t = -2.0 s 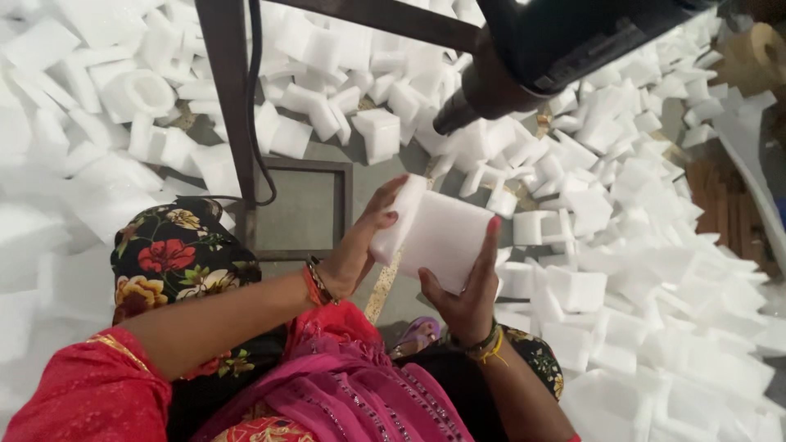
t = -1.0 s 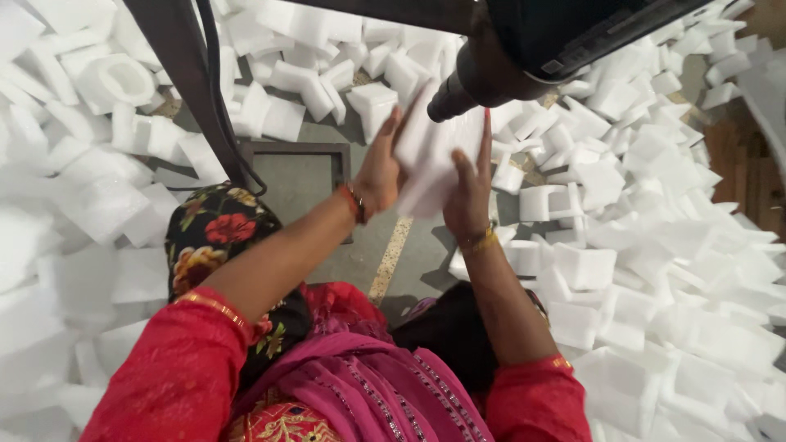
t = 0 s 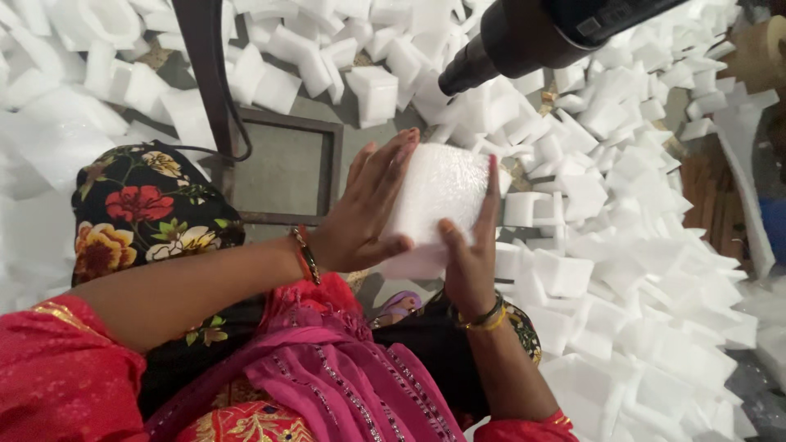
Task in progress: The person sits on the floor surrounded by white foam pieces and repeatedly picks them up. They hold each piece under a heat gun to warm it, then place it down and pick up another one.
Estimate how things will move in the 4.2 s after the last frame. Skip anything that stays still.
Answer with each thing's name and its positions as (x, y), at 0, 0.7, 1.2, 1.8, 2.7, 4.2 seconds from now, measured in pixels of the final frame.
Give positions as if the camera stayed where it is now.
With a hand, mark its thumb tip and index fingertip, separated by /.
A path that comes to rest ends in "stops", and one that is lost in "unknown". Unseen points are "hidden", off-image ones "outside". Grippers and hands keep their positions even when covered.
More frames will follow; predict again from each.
white foam corner piece: (447, 203) (425, 195) (428, 206) (453, 87) (423, 205) hidden
white foam corner piece: (403, 209) (386, 193) (394, 203) (427, 79) (384, 205) hidden
left hand: (419, 242)/(409, 141) (408, 208)/(391, 134) (382, 200)/(391, 153) (412, 56)/(412, 44) (396, 239)/(401, 161) (248, 146)/(268, 140)
right hand: (439, 223)/(494, 159) (412, 237)/(483, 178) (418, 231)/(484, 191) (455, 103)/(490, 68) (415, 251)/(485, 214) (639, 231)/(646, 229)

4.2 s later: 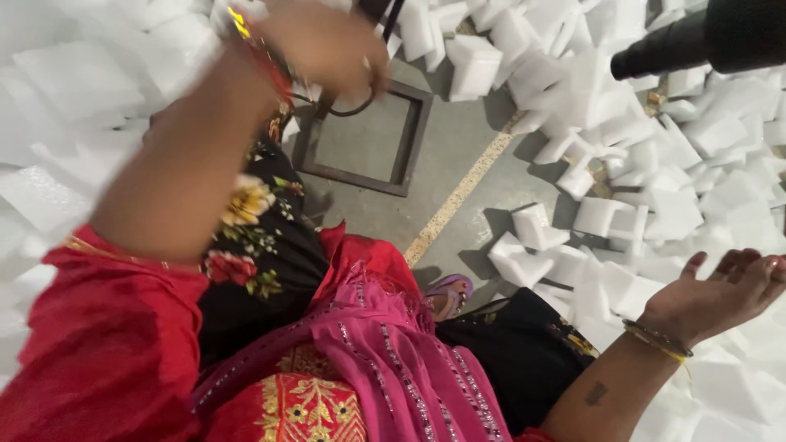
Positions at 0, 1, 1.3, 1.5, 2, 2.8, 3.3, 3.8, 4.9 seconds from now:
white foam corner piece: hidden hidden (313, 135) (384, 291) (458, 258) (545, 257) (557, 210) (529, 191) (551, 216)
white foam corner piece: hidden hidden hidden hidden hidden (475, 235) (505, 188) (489, 170) (502, 204)
right hand: (762, 264)/(769, 263) (674, 240)/(682, 240) (486, 254)/(473, 233) (424, 258)/(403, 242) (490, 258)/(484, 244) (495, 273)/(624, 238) (516, 237)/(630, 206) (525, 214)/(576, 167) (522, 236)/(622, 199)

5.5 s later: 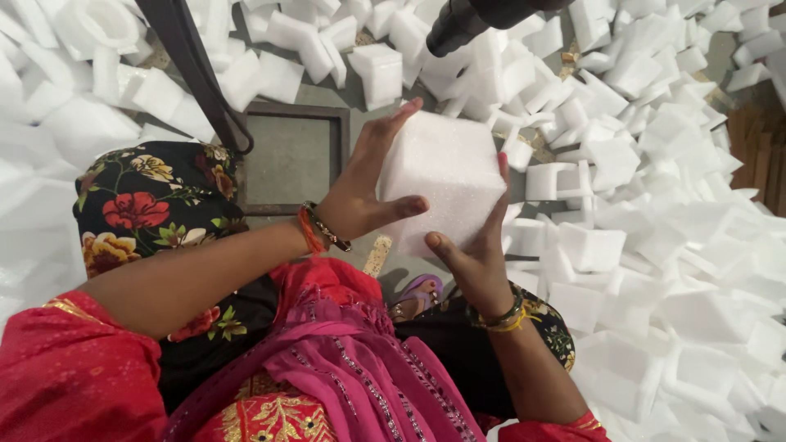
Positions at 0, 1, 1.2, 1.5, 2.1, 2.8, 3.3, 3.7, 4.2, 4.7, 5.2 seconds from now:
white foam corner piece: (447, 182) (454, 180) (468, 136) (489, 44) (448, 178) (447, 187) (438, 205) (406, 219) hidden hidden hidden
white foam corner piece: (403, 172) (407, 173) (418, 131) (449, 35) (411, 172) (409, 181) (402, 199) (374, 215) hidden hidden hidden
left hand: (432, 211)/(412, 106) (391, 137)/(423, 107) (387, 86)/(435, 82) outside (399, 165)/(409, 114) (416, 247)/(437, 173) (414, 261)/(419, 217) (391, 247)/(388, 194) (333, 307)/(352, 273) (172, 66)/(173, 56) (93, 81)/(70, 68)
right hand: (433, 234)/(511, 159) (432, 211)/(520, 161) (450, 155)/(518, 112) (462, 74)/(527, 25) (427, 210)/(513, 165) (426, 253)/(489, 221) (456, 259)/(466, 238) (467, 216)/(450, 208) (706, 260)/(703, 241) (540, 184)/(537, 175) (464, 195)/(462, 183)

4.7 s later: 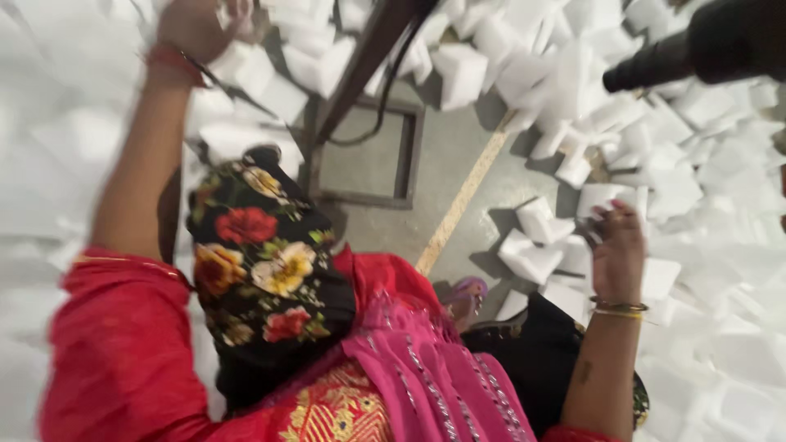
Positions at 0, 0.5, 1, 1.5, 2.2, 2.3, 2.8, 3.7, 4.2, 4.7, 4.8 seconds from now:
white foam corner piece: hidden (207, 31) (464, 211) (531, 200) (584, 297) (548, 297) (548, 233) (548, 157) (559, 150) (540, 217) (537, 218)
white foam corner piece: hidden hidden hidden hidden (539, 243) (509, 242) (493, 212) (521, 123) (524, 119) (494, 210) (492, 213)
left hand: (257, 45)/(259, 35) (185, 54)/(167, 39) (444, 307)/(430, 304) (152, 141)/(66, 104) (517, 252)/(547, 233) (510, 208)/(543, 231) (508, 203)/(513, 154) (506, 85)/(543, 83) (510, 96)/(527, 65) (512, 265)/(513, 148) (507, 281)/(511, 151)
right hand: (617, 216)/(614, 205) (536, 217)/(534, 203) (552, 221)/(499, 174) (574, 238)/(566, 243) (518, 314)/(642, 343) (508, 308)/(612, 327) (507, 272)/(617, 227) (573, 167)/(591, 119) (575, 155)/(606, 108) (526, 254)/(597, 193) (548, 262)/(585, 186)

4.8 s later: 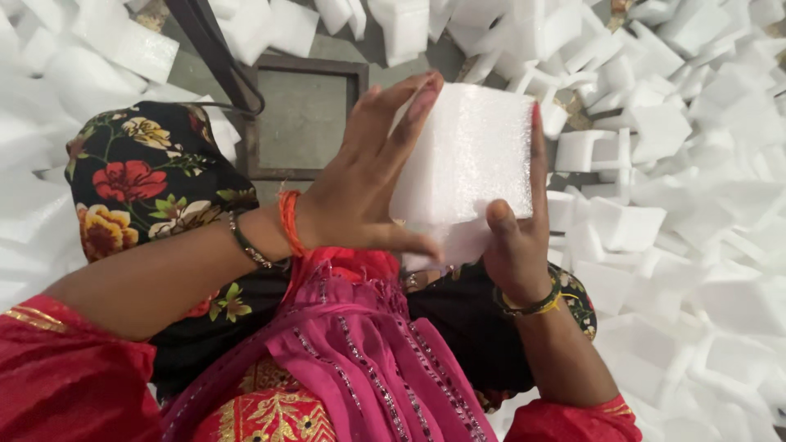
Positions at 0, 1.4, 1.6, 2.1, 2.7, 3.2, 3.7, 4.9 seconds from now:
white foam corner piece: (472, 166) (514, 51) (544, 13) (499, 137) (478, 143) (765, 159) hidden hidden
white foam corner piece: (420, 166) (461, 40) (499, 10) (452, 129) (430, 128) (741, 146) hidden hidden
left hand: (440, 242)/(425, 85) (424, 5)/outside outside (449, 154)/(440, 80) (463, 204)/(444, 115) (384, 70)/(402, 78) (38, 73)/(22, 67) (316, 243)/(275, 173)
right hand: (487, 215)/(533, 126) (493, 93)/(573, 40) (556, 15)/outside (475, 172)/(570, 106) (453, 184)/(544, 128) (766, 200)/outside (755, 193)/(753, 192) (369, 236)/(374, 187)

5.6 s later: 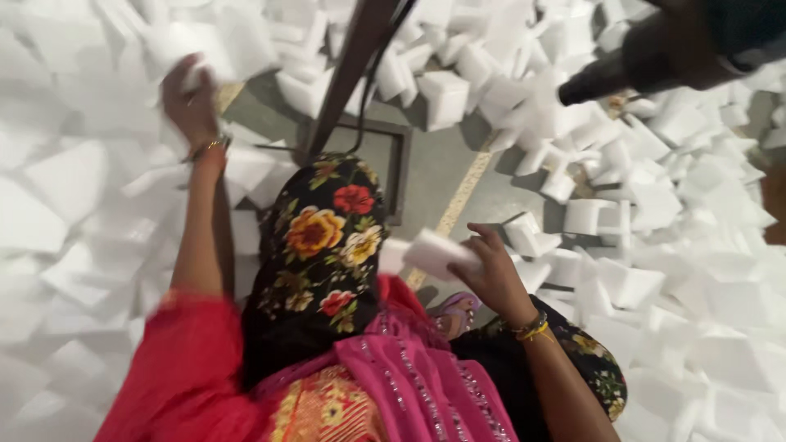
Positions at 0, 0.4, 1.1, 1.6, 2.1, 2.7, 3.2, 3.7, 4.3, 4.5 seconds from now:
white foam corner piece: (430, 255) (499, 195) (518, 208) (502, 167) (525, 184) (459, 247) (475, 226) (486, 227) (482, 231) (483, 224)
white foam corner piece: (196, 52) (543, 328) (502, 309) (578, 223) (555, 217) (494, 282) (530, 239) (541, 244) (520, 247) (527, 241)
left hand: (201, 64)/(191, 52) (485, 298)/(500, 167) (505, 264)/(504, 202) (485, 207)/(492, 177) (509, 236)/(509, 145) (473, 221)/(483, 249) (484, 242)/(481, 171) (490, 250)/(487, 179) (503, 243)/(481, 178) (500, 228)/(480, 174)
right hand: (453, 269)/(461, 247) (509, 230)/(524, 193) (515, 269)/(520, 234) (629, 262)/(618, 212) (512, 258)/(569, 219) (512, 301)/(526, 304) (513, 292)/(535, 247) (513, 285)/(589, 224) (497, 286)/(573, 216) (496, 279)/(578, 214)

